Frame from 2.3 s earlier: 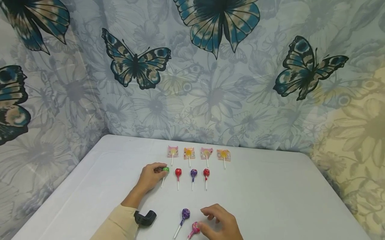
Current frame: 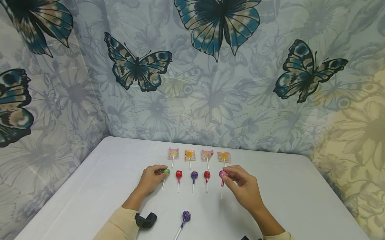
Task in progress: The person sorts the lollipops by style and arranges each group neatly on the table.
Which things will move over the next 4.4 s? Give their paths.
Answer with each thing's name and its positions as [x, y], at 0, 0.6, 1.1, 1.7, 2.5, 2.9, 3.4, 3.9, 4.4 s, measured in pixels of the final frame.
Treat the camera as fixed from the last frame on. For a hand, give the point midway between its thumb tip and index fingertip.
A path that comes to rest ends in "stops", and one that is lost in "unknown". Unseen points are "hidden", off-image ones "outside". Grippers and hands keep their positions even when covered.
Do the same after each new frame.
right hand: [229, 175] [225, 167] [223, 169] [222, 173] [222, 173] [224, 172] [226, 172] [218, 183] [202, 198]

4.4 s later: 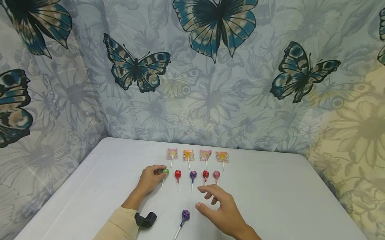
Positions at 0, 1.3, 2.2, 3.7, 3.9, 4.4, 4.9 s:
purple round lollipop: [185, 218] [184, 219] [190, 211] [229, 170] [230, 169] [230, 170] [229, 173]
right hand: [201, 197] [186, 219] [193, 208] [233, 166] [235, 165] [236, 166] [234, 169]

